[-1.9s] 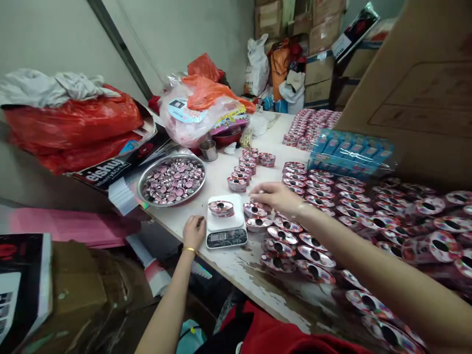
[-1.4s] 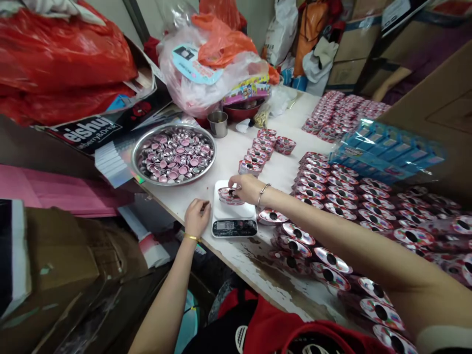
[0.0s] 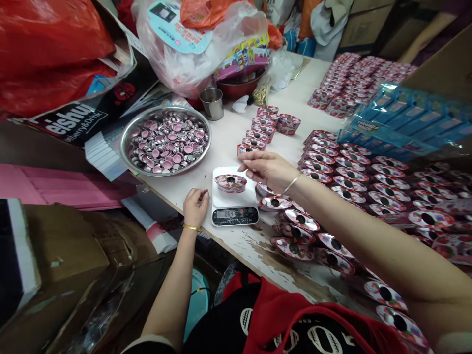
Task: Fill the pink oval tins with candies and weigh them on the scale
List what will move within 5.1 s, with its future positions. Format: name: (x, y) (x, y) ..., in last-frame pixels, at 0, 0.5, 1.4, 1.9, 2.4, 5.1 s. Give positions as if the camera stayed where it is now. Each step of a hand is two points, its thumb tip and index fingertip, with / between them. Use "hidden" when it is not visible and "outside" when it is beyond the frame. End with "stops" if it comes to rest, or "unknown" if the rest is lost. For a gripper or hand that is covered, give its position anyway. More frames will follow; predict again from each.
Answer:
pink oval tin: (231, 183) (231, 183) (232, 181) (294, 119) (289, 129) (289, 129)
left hand: (207, 193)/(208, 192) (207, 193)/(208, 192) (241, 188)/(242, 169) (298, 125)/(301, 118) (289, 162)/(291, 157) unknown
right hand: (246, 165)/(239, 159) (238, 176)/(230, 161) outside/(447, 224) outside/(454, 243) unknown

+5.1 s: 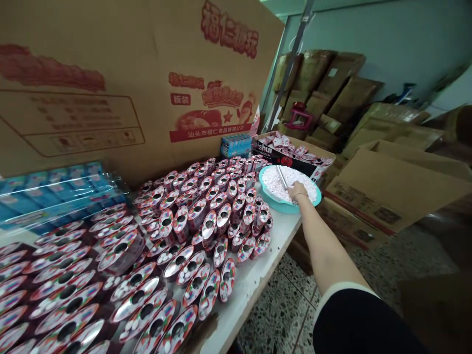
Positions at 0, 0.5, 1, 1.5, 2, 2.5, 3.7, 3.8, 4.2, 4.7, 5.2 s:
right hand: (287, 188)/(292, 185) (303, 167)/(300, 168) unknown

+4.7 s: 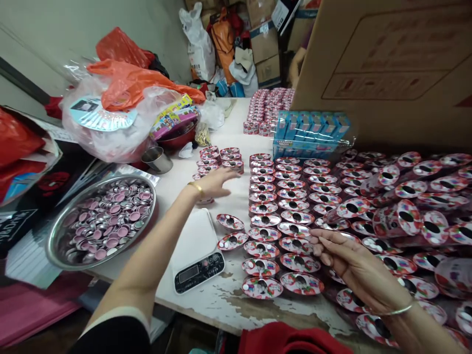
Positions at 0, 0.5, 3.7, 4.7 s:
pink oval tin: (230, 222) (218, 213) (189, 238) (189, 238)
left hand: (227, 190)/(239, 177) (215, 222)/(218, 212) (164, 269)/(152, 259) (165, 272)/(158, 263)
right hand: (318, 241)/(311, 231) (286, 253)/(284, 258) (264, 226)/(265, 227) (180, 232)/(183, 236)

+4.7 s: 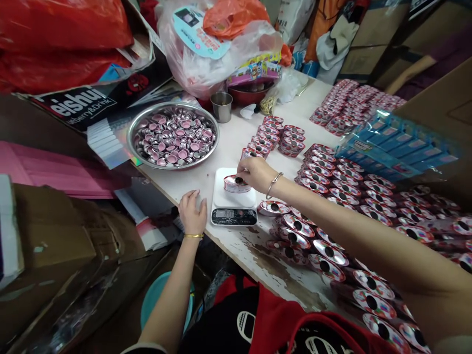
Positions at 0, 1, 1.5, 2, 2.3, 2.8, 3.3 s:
pink oval tin: (237, 184) (237, 184) (293, 146) (290, 151) stops
pink oval tin: (274, 207) (274, 207) (274, 207) (274, 204) (263, 181) (236, 181) (236, 181)
left hand: (204, 199)/(200, 190) (234, 193)/(233, 172) (297, 149)/(298, 144) (276, 216)/(282, 198) (269, 187)/(270, 174) (233, 188)/(232, 169) (228, 184)/(224, 165)
right hand: (239, 173)/(238, 177) (279, 157)/(278, 164) (373, 207)/(361, 207) (363, 234)/(353, 228) (348, 239)/(337, 240) (310, 229)/(305, 234) (267, 201)/(266, 204)

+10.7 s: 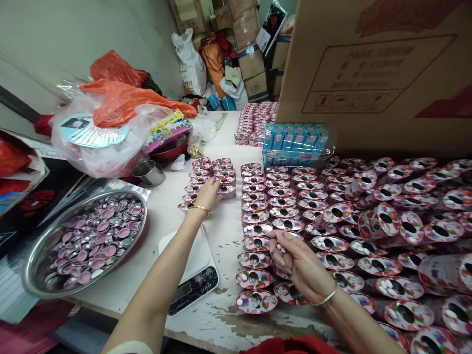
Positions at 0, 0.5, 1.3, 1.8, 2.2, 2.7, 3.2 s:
pink oval tin: (256, 301) (256, 301) (262, 307) (183, 254) (198, 267) stops
left hand: (222, 194)/(224, 186) (227, 193)/(227, 189) (253, 314)/(253, 312) (185, 259)/(181, 254) unknown
right hand: (276, 233)/(271, 236) (284, 232)/(278, 234) (310, 261)/(303, 258) (273, 283)/(271, 286) (267, 284)/(263, 286) (253, 302)/(253, 295) (219, 279)/(227, 284)

